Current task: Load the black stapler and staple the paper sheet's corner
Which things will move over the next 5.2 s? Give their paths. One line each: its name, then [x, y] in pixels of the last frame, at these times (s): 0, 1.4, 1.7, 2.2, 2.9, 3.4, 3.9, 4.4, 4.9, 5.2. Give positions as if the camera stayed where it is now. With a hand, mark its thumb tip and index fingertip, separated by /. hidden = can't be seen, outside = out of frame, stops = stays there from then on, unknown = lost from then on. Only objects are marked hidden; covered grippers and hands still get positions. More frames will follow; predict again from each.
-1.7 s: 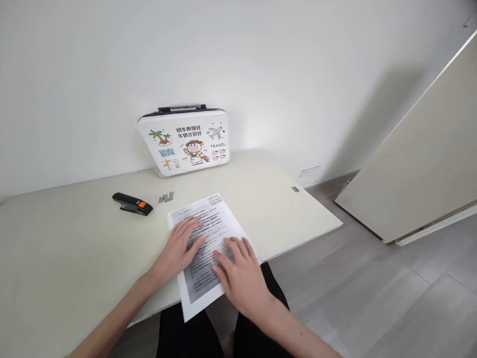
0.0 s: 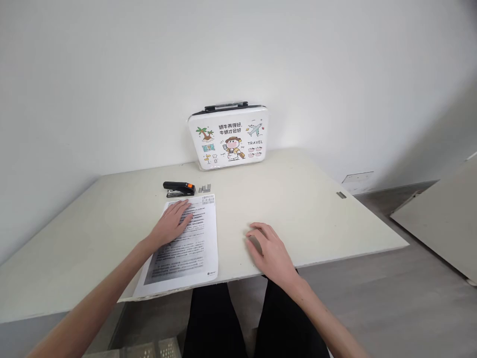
printed paper sheet: [182, 244] [193, 231] stops
black stapler with orange button: [179, 189] [270, 218] stops
silver staple strip: [201, 189] [201, 189] [201, 189] [201, 189] [202, 186] [207, 186] [241, 213] [245, 221] stops
left hand: [191, 216]/[192, 205] [268, 221]/[266, 217] [265, 222]/[259, 212] [257, 222]/[251, 224] [204, 191]/[204, 188] [215, 186]/[211, 187] [243, 215]/[244, 214] [249, 223]/[248, 223] stops
right hand: [250, 240]/[247, 240] [285, 196]/[281, 198] [283, 200]/[276, 203] [281, 202]/[274, 210] stops

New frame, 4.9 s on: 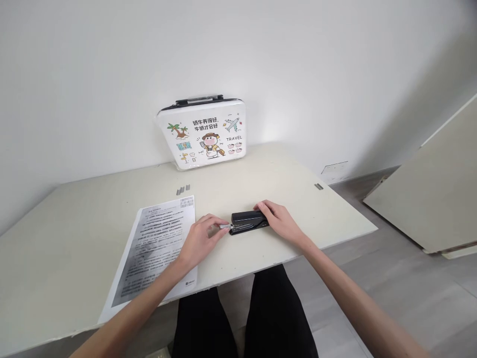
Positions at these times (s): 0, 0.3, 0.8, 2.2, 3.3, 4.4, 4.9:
printed paper sheet: [157, 250] [157, 250] [157, 250] [157, 250] [176, 286] [157, 301] [159, 300]
black stapler with orange button: [250, 221] [250, 221] [250, 220] [251, 221] [251, 223] [241, 227] [242, 228]
left hand: [229, 228]/[228, 226] [230, 229]/[230, 227] [223, 232]/[223, 230] [240, 232]/[234, 227] [198, 218]/[195, 217] [227, 262]/[237, 243] [229, 260]/[237, 243]
right hand: [260, 203]/[255, 213] [260, 203]/[254, 213] [252, 218]/[251, 214] [253, 223]/[251, 218] [250, 226]/[250, 220] [221, 207]/[229, 219] [223, 210]/[228, 218]

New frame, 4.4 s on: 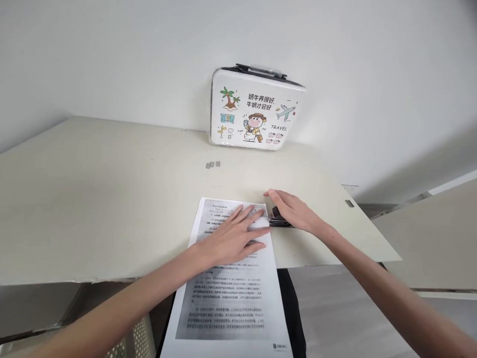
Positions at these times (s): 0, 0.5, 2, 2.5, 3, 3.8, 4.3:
right hand: [272, 190]/[266, 205] [269, 194]/[263, 203] [266, 197]/[262, 206] [269, 198]/[261, 205] [267, 197]/[261, 205] [264, 201]/[258, 194] [279, 195]/[268, 202]

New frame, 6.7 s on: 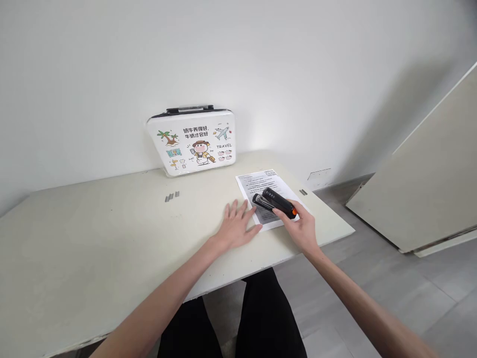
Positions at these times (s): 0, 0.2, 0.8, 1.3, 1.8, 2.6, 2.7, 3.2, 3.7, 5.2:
black stapler with orange button: [277, 204] [274, 205] [242, 213] [197, 223] [196, 225] [196, 220] [193, 222] [192, 224] [195, 218] [172, 215]
left hand: [262, 226]/[255, 207] [267, 222]/[262, 208] [202, 208]/[206, 207] [177, 205]/[183, 209] [162, 203]/[169, 205] [169, 208]/[185, 206] [170, 210]/[187, 207] [174, 211]/[185, 208] [184, 218]/[185, 205] [184, 232]/[174, 240]
right hand: [277, 210]/[280, 204] [275, 212]/[279, 204] [245, 219]/[248, 212] [201, 227]/[204, 218] [214, 211]/[208, 212] [218, 225]/[203, 222] [217, 225]/[200, 225] [215, 226]/[199, 225] [222, 225]/[203, 217] [180, 219]/[181, 214]

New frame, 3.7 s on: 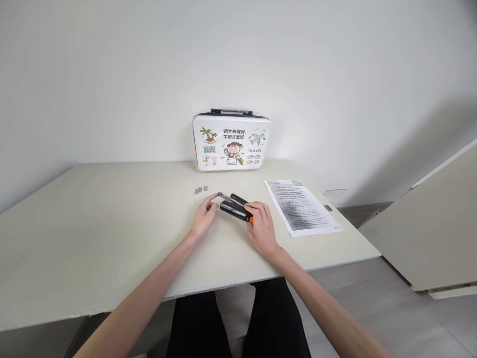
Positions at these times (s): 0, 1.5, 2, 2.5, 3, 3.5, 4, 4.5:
black stapler with orange button: [236, 208] [206, 203] [186, 195] stops
silver staple strip: hidden hidden hidden [218, 216] [221, 216] [230, 210] [314, 196] [321, 195]
left hand: [218, 207]/[219, 196] [229, 218]/[215, 225] [222, 207]/[211, 217] [215, 198]/[224, 203] [217, 198]/[232, 204] stops
right hand: [255, 220]/[242, 208] [212, 208]/[213, 204] [205, 193]/[206, 190] [225, 219]/[225, 204] [221, 222]/[220, 213] [230, 214]/[231, 206] [312, 198]/[314, 195] [321, 197]/[320, 196]

